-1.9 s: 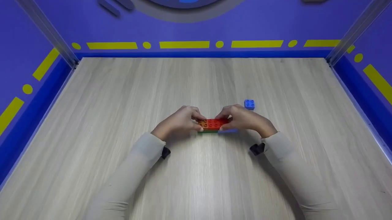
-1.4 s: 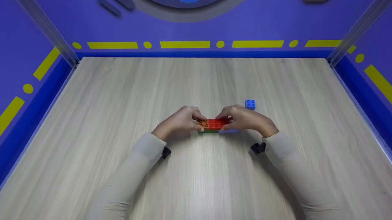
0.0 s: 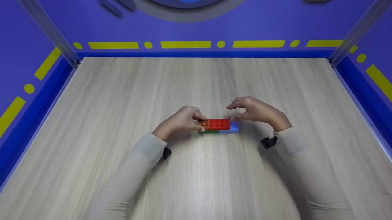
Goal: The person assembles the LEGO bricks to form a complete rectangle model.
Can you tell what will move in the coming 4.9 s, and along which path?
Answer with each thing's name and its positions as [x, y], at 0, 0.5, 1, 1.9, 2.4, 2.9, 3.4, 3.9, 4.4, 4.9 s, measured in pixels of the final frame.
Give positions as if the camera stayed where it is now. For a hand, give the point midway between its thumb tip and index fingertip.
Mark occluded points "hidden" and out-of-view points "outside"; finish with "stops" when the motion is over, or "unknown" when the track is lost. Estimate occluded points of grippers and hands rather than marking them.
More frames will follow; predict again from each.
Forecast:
small blue square LEGO brick: [250, 105] [250, 105] [250, 105] [250, 105] [250, 105] [250, 106] [247, 107] [243, 110] [241, 112] [239, 114]
right hand: [232, 117] [240, 112] [247, 107] [252, 107] [253, 107] [253, 108] [250, 109] [246, 112] [244, 115] [241, 116]

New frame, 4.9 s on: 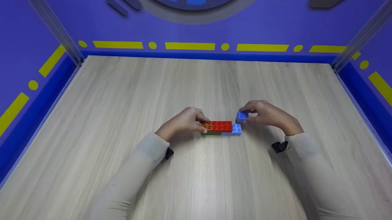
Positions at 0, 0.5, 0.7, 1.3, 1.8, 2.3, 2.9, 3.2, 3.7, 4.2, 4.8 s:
small blue square LEGO brick: [242, 116] [240, 119] [239, 119] [237, 124] stops
right hand: [244, 119] [241, 122] [240, 123] [238, 127] [238, 129] stops

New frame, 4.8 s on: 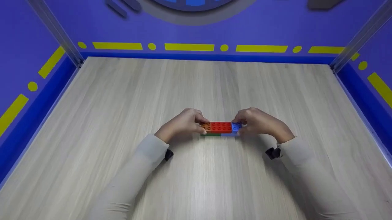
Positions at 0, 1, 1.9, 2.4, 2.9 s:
multicolored LEGO brick assembly: [221, 129] [219, 126] [218, 113] [218, 108] [218, 106]
small blue square LEGO brick: [236, 127] [234, 123] [232, 111] [232, 105] [231, 103]
left hand: [210, 130] [208, 126] [205, 109] [205, 105] [205, 103]
right hand: [237, 131] [235, 127] [234, 112] [234, 106] [233, 103]

